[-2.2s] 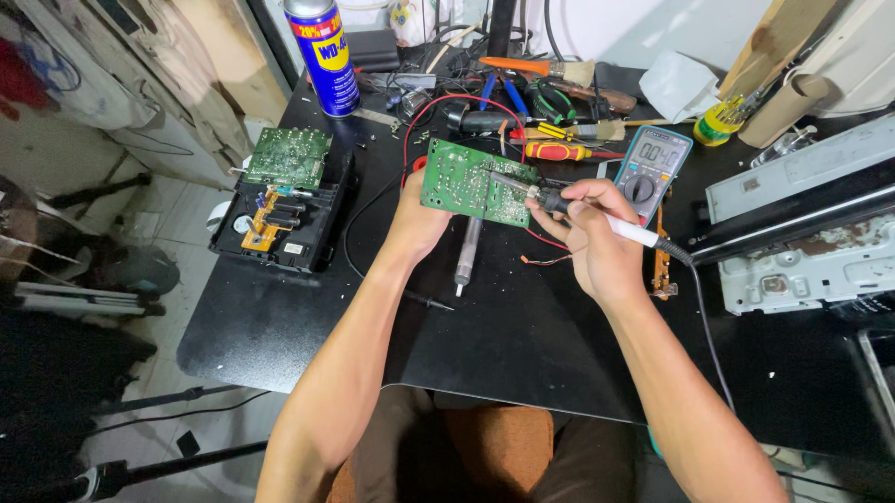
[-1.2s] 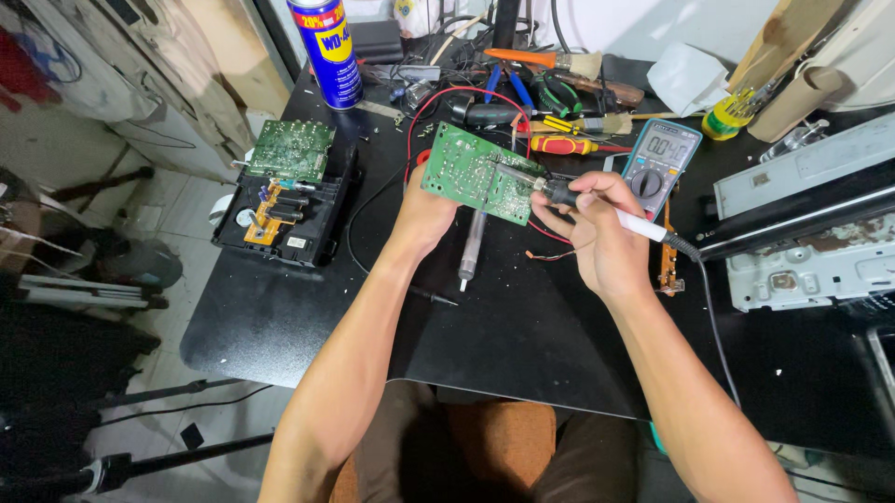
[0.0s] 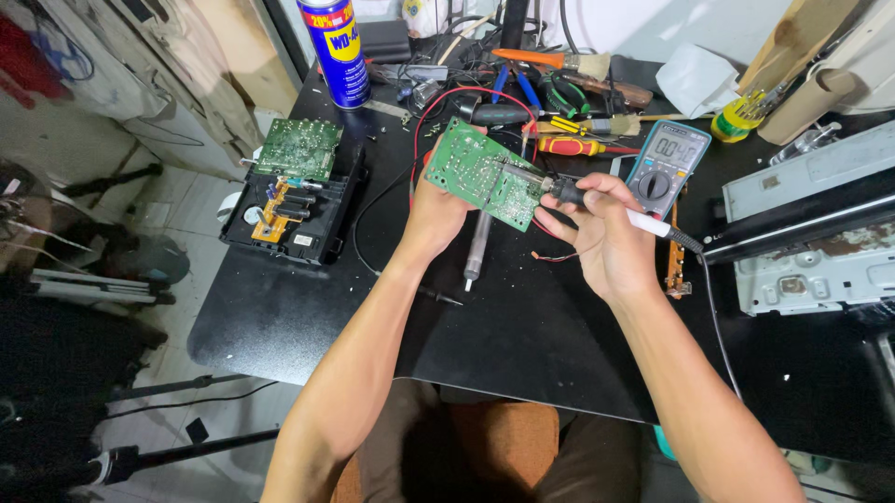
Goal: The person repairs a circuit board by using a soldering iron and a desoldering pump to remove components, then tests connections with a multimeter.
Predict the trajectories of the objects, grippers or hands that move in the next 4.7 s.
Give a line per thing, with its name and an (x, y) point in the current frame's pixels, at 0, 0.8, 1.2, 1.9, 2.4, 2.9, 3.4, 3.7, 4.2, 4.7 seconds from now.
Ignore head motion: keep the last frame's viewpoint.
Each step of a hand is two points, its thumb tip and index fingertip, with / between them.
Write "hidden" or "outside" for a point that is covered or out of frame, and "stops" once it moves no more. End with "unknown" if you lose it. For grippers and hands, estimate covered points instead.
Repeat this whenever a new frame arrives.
white-handled soldering iron: (598, 205) (599, 206) (600, 206) (600, 210) (593, 213) (588, 213) (586, 215) (585, 217) (588, 216) (591, 222)
left hand: (487, 177)/(484, 135) (485, 171)/(483, 133) (484, 171)/(486, 145) (478, 174)/(481, 151) (477, 165)/(482, 144) stops

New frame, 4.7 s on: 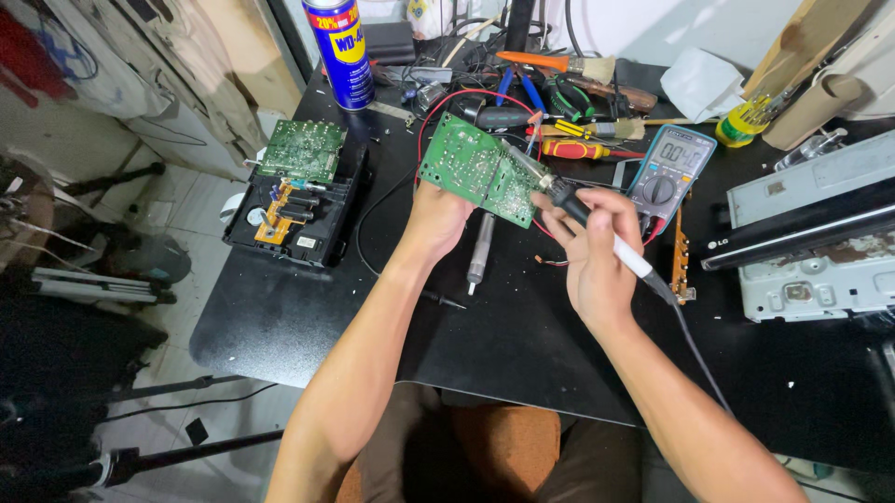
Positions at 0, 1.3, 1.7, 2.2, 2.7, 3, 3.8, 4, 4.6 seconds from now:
green circuit board: (481, 169) (534, 88) (542, 22) (540, 24) (499, 20) (497, 15) (491, 8) stops
white-handled soldering iron: (594, 226) (633, 85) (665, 4) (658, 4) (708, 7) (664, 45) (650, 64) (645, 66) (639, 65)
left hand: (476, 171)/(481, 152) (507, 98)/(522, 84) (541, 17)/outside (523, 39)/(524, 7) (488, 28)/(492, 3) (476, 16)/(487, 5) (469, 12)/(480, 21) (467, 11)/(478, 13) (480, 25)/(487, 20)
right hand: (601, 214)/(585, 202) (537, 157)/(614, 81) (538, 102)/(638, 1) (540, 91)/outside (739, 32)/outside (665, 18)/outside (640, 39)/(643, 41) (633, 45)/(637, 42) (629, 39)/(633, 40)

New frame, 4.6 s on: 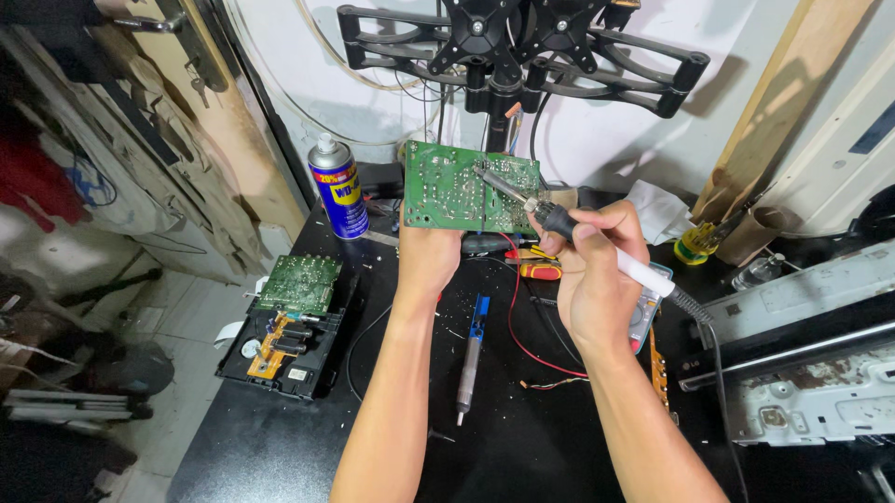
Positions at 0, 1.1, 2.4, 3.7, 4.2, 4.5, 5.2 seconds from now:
green circuit board: (471, 189) (487, 187) (523, 200) (524, 335) (523, 345) (537, 346) (537, 346)
white-handled soldering iron: (593, 243) (556, 245) (630, 225) (581, 323) (572, 331) (620, 328) (653, 244)
small electronic component: hidden hidden hidden (527, 237) (558, 269) (586, 278) (415, 307)
left hand: (465, 201)/(471, 198) (461, 175)/(466, 170) (488, 200)/(500, 183) (520, 247)/(529, 226) (557, 282)/(556, 259) (587, 296)/(584, 263) (421, 314)/(411, 301)
right hand: (582, 225)/(586, 224) (541, 262)/(533, 228) (520, 244)/(610, 217) (531, 359)/(562, 317) (530, 371)/(553, 320) (584, 326)/(600, 307) (649, 232)/(652, 192)

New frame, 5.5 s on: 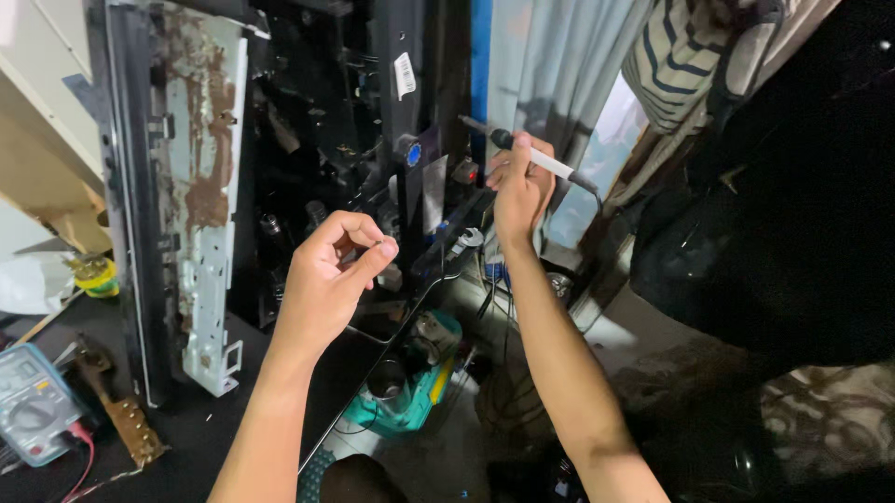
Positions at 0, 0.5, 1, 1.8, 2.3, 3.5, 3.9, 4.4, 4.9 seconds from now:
white-handled soldering iron: (534, 155) (448, 181) (399, 222) hidden hidden hidden hidden hidden hidden
small electronic component: (385, 242) (379, 308) (362, 338) (374, 242) (361, 206) (355, 215) (348, 242) (435, 270) (430, 262)
red multimeter probe: (355, 281) (355, 281) (355, 281) (355, 281) (355, 281) (362, 348) (421, 226) (467, 249) (459, 245)
black multimeter probe: (402, 364) (402, 364) (402, 364) (402, 364) (402, 364) (377, 349) (424, 227) (483, 244) (474, 244)
left hand: (392, 247)/(380, 243) (378, 312)/(370, 310) (361, 347)/(352, 345) (377, 250)/(364, 246) (362, 209)/(358, 204) (355, 223)/(347, 221) (333, 246)/(333, 233) (431, 274)/(431, 263) (430, 268)/(426, 259)
right hand: (525, 136)/(514, 136) (431, 176)/(439, 183) (388, 239)/(393, 244) (467, 175)/(472, 183) (418, 248)/(419, 242) (379, 365)/(389, 345) (417, 250)/(416, 257) (496, 216)/(484, 226) (492, 209)/(477, 219)

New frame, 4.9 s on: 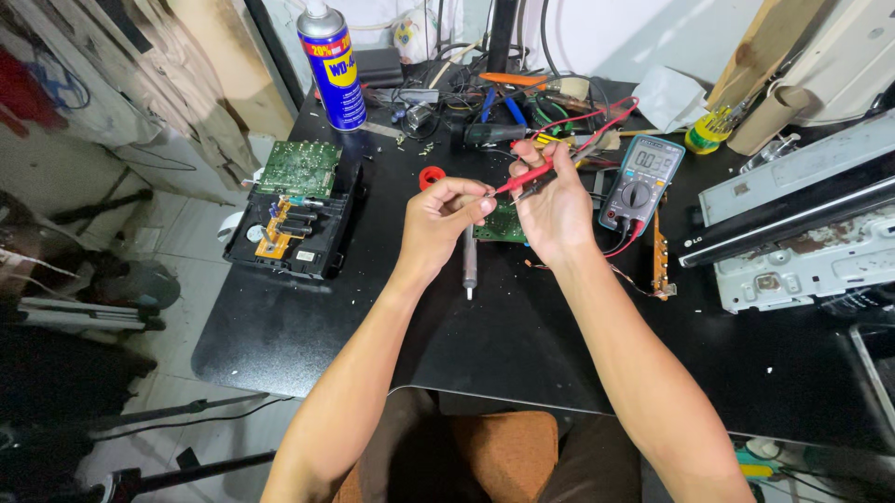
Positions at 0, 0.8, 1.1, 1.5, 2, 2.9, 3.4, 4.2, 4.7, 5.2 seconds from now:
small electronic component: (489, 196) (465, 185) (461, 183) (459, 181) (459, 182) (463, 181) (463, 187) (471, 198) (465, 182) (466, 175)
red multimeter probe: (524, 179) (523, 170) (523, 168) (522, 169) (521, 168) (505, 165) (503, 170) stops
black multimeter probe: (543, 179) (543, 182) (547, 182) (545, 181) (543, 183) (530, 197) (532, 196) (525, 187) (505, 193) (499, 193)
left hand: (488, 202)/(485, 192) (472, 195)/(463, 184) (469, 190)/(459, 182) (467, 190)/(455, 180) (465, 192)/(454, 182) (465, 192)/(457, 184) (457, 190)/(455, 177) (469, 199)/(471, 186) (459, 187)/(453, 173) (461, 188)/(459, 176)
right hand: (568, 141)/(549, 151) (542, 151)/(522, 154) (540, 149)/(513, 157) (538, 150)/(511, 156) (538, 149)/(508, 153) (546, 151)/(521, 149) (547, 149)/(520, 150) (506, 168)/(511, 152) (510, 173)/(495, 167) (514, 171)/(503, 160)

